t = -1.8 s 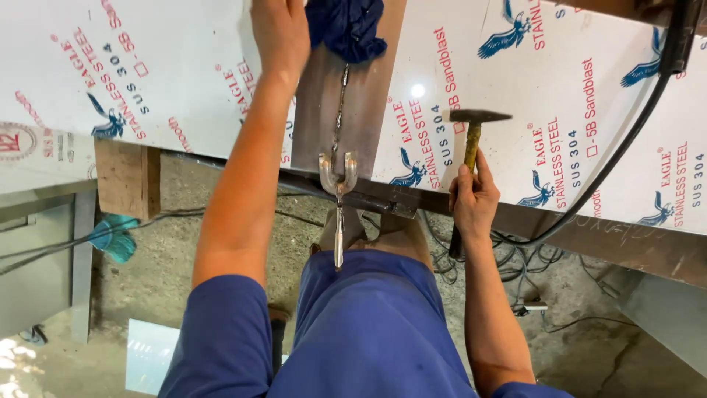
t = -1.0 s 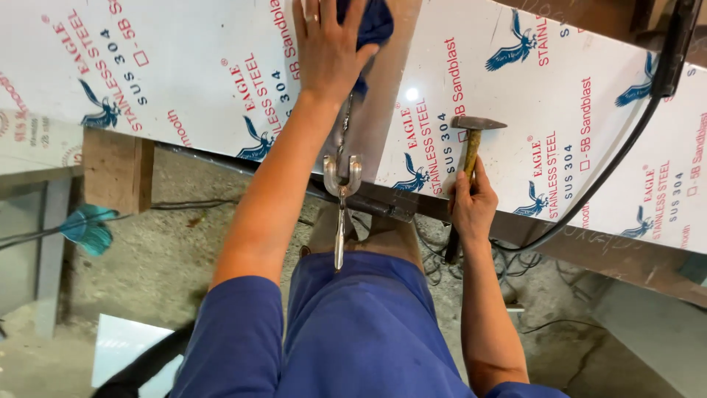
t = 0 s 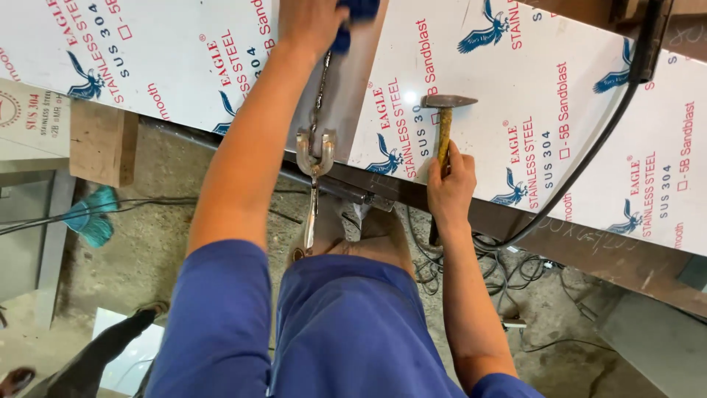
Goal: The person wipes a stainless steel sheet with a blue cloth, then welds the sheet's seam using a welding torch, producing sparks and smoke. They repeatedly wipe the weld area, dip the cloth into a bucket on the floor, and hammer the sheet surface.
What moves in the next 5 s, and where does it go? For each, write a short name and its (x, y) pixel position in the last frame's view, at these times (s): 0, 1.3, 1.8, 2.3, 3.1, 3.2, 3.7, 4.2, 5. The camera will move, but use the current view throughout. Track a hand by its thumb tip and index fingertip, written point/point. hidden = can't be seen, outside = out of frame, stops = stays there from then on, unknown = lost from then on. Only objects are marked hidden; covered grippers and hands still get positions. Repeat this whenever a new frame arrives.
blue cloth: hidden (324, 90) (372, 57) (313, 108) (246, 165) (241, 147) hidden hidden (286, 175)
yellow-handled hammer: (443, 146) (446, 175) stops
small white-rimmed bucket: hidden (232, 133) (232, 133) (232, 133) (232, 133) (232, 133) (232, 133) (286, 145) (283, 177)
right hand: (435, 161)/(451, 141) (357, 272)/(367, 266) (359, 258)/(367, 252) (371, 261)/(376, 257) (316, 293)/(323, 287) (310, 289)/(316, 284) (303, 261)/(314, 252) (298, 248)/(310, 244) (288, 195)/(295, 187)

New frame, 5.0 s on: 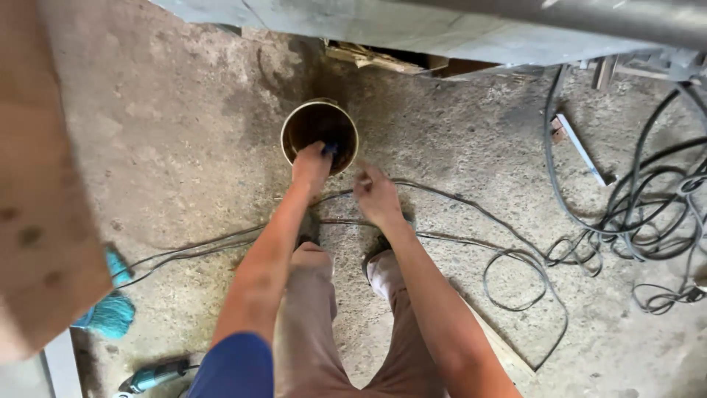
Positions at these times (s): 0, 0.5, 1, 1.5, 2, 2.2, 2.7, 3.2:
blue cloth: (330, 148) (328, 177) (338, 185) (350, 206) (304, 242) (297, 244) (291, 242) hidden
left hand: (329, 154)/(327, 150) (318, 161)/(322, 160) (333, 168)/(328, 174) (344, 185)/(344, 192) (254, 218)/(292, 239) (246, 217)/(282, 240) (250, 279)/(243, 242) unknown
right hand: (358, 185)/(360, 164) (340, 188)/(336, 173) (353, 175)/(342, 178) (359, 188)/(343, 192) (315, 202)/(301, 211) (304, 206)/(291, 218) (315, 240)/(318, 194) unknown

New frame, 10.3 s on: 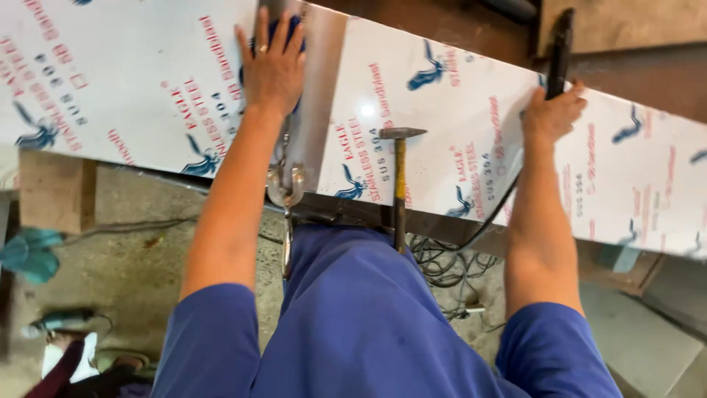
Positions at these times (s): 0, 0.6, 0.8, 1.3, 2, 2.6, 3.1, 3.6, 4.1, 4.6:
blue cloth: (275, 50) (263, 61) (267, 68) (278, 63) (277, 69) (271, 108) stops
black welding electrode holder: (559, 57) (585, 38) (478, 88) (339, 143) (345, 151) (352, 144) (355, 161) (349, 216) (315, 250) (290, 246)
left hand: (302, 57)/(297, 23) (267, 57)/(262, 28) (267, 72)/(252, 42) (259, 75)/(246, 45) (271, 93)/(240, 52) (316, 125)/(284, 86) (307, 158)/(267, 129) (280, 189)/(258, 163) (240, 191)/(233, 191) (262, 263)/(275, 253)
right hand: (540, 92)/(576, 84) (554, 78)/(569, 72) (470, 131)/(477, 120) (350, 173)/(354, 141) (355, 179)/(361, 148) (358, 176)/(367, 149) (359, 193)/(368, 165) (352, 248)/(360, 219) (314, 276)/(327, 242) (294, 273)/(303, 242)

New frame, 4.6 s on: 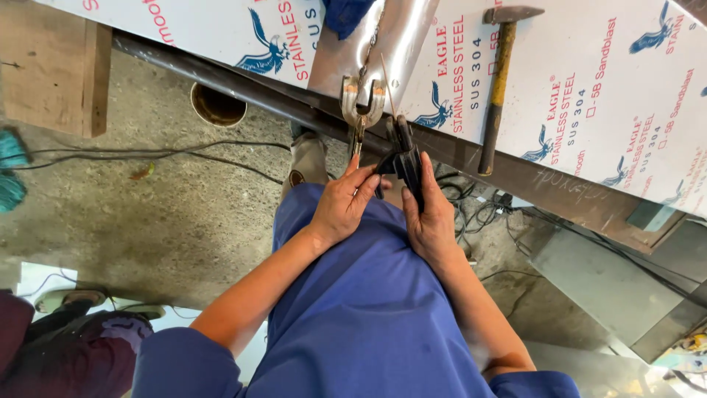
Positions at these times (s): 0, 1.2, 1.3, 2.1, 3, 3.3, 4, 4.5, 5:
left hand: (376, 179)/(385, 170) (378, 172)/(385, 152) stops
right hand: (407, 193)/(429, 156) (406, 182)/(429, 145) stops

